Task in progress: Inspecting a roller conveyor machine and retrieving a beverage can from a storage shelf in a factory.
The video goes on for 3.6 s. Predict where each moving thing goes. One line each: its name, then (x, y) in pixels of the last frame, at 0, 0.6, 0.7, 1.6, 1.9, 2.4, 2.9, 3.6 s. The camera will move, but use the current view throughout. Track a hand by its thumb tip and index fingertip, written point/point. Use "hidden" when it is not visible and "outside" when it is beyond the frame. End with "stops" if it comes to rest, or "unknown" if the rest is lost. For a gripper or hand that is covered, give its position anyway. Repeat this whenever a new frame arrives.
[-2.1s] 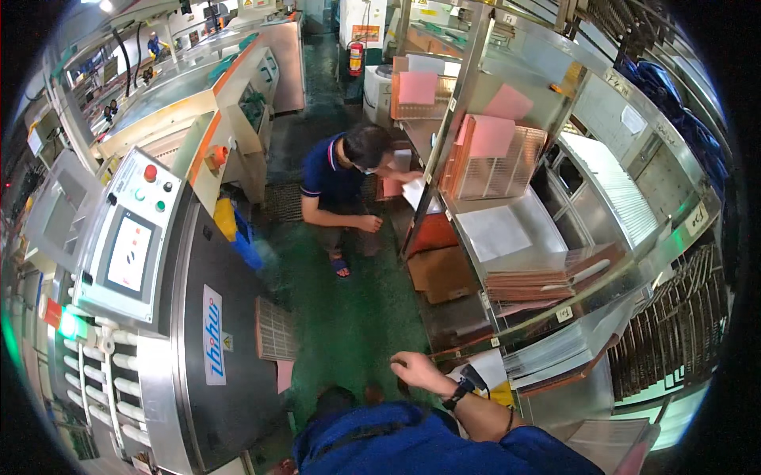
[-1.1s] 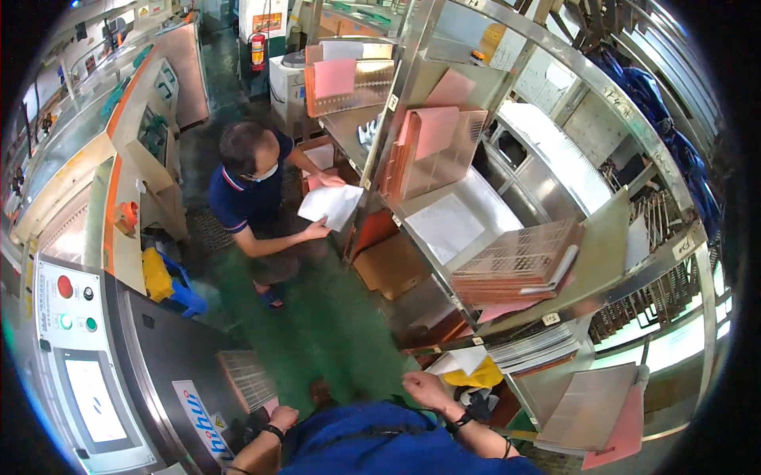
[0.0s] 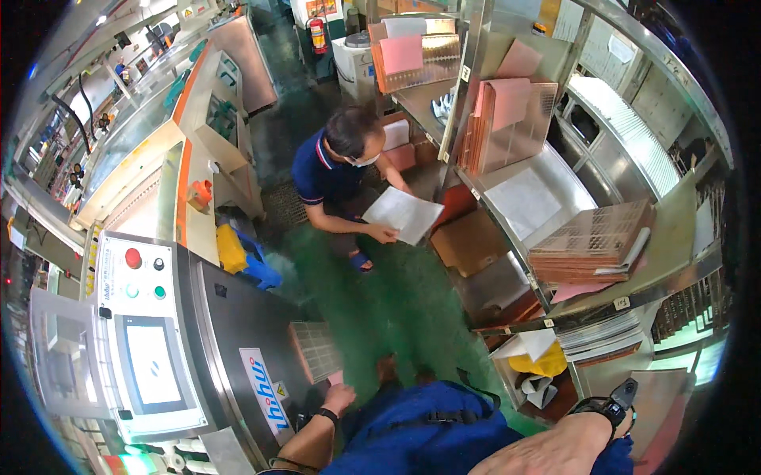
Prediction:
left hand: (353, 394)/(353, 396) (350, 389)/(351, 393) (350, 390)/(352, 394) (357, 392)/(355, 396) (355, 390)/(355, 394) (369, 383)/(367, 385) (370, 386)/(369, 390) (378, 386)/(377, 390)
right hand: outside outside outside outside outside (453, 444)/(431, 434) (423, 434)/(405, 425) (412, 434)/(391, 422)

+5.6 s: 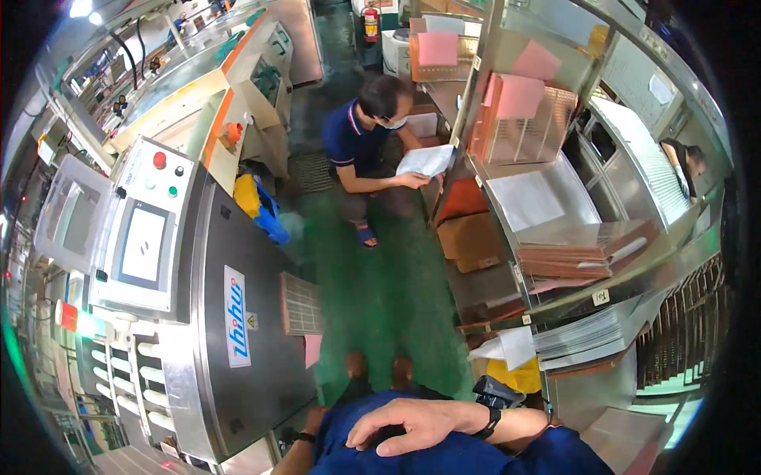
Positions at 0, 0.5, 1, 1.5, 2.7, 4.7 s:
left hand: (330, 408)/(332, 407) (332, 425)/(333, 424) outside unknown
right hand: (377, 453)/(353, 444) (376, 448)/(350, 446) (331, 430)/(322, 425) outside/(272, 470) outside outside

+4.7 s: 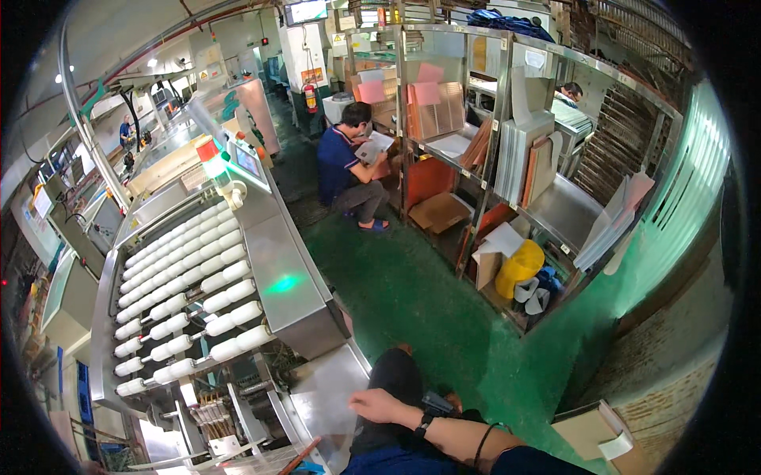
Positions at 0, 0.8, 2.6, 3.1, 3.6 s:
clear plastic sheet: (333, 425) (354, 441) (334, 432) (334, 431) (332, 418)
left hand: (97, 451)/(99, 455) (104, 469)/(103, 470) unknown
right hand: (352, 406)/(353, 403) (366, 398)/(365, 401) (354, 405)/(355, 404) (355, 403)/(356, 402) (362, 404)/(362, 402)

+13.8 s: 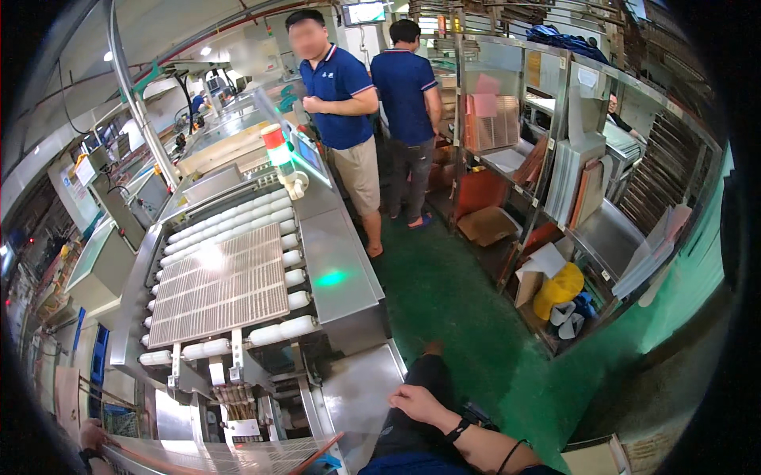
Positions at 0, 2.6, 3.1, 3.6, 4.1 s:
clear plastic sheet: (363, 418) (360, 411) (361, 412) (361, 424) (377, 433)

